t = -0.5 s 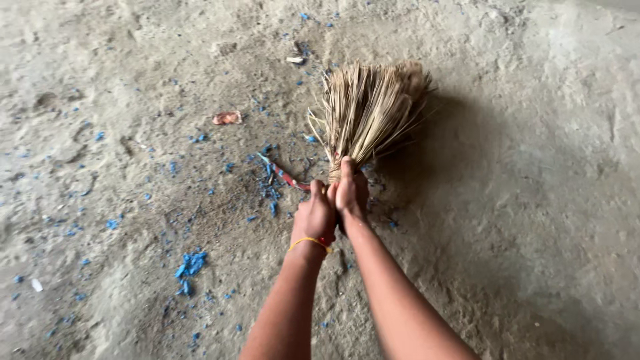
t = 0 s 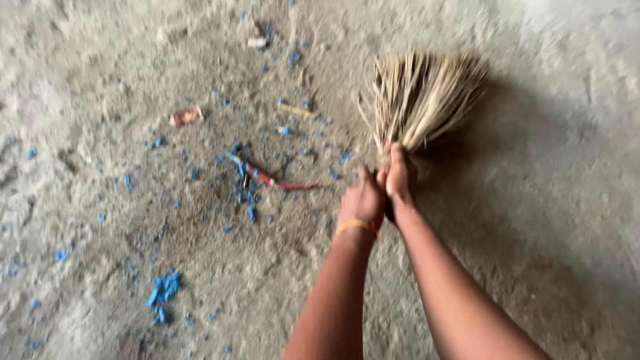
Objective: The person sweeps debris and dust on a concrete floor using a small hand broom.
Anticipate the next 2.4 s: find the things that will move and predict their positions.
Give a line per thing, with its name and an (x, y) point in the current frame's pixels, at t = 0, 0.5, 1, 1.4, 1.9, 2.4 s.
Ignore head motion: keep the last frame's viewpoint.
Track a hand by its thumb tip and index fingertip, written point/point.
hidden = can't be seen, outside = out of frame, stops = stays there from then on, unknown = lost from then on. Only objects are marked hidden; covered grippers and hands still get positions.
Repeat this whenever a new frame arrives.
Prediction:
straw hand broom: (415, 112) (418, 120) (428, 115) (488, 168) (394, 144) (471, 215)
left hand: (385, 168)/(369, 171) (396, 165)/(380, 173) (394, 170)/(398, 192) (438, 218)/(426, 223) (359, 209)/(350, 213) (416, 265)/(397, 262)
right hand: (401, 144)/(388, 158) (410, 133)/(397, 151) (418, 142)/(406, 159) (468, 198)/(446, 207) (380, 177)/(363, 192) (454, 244)/(437, 264)

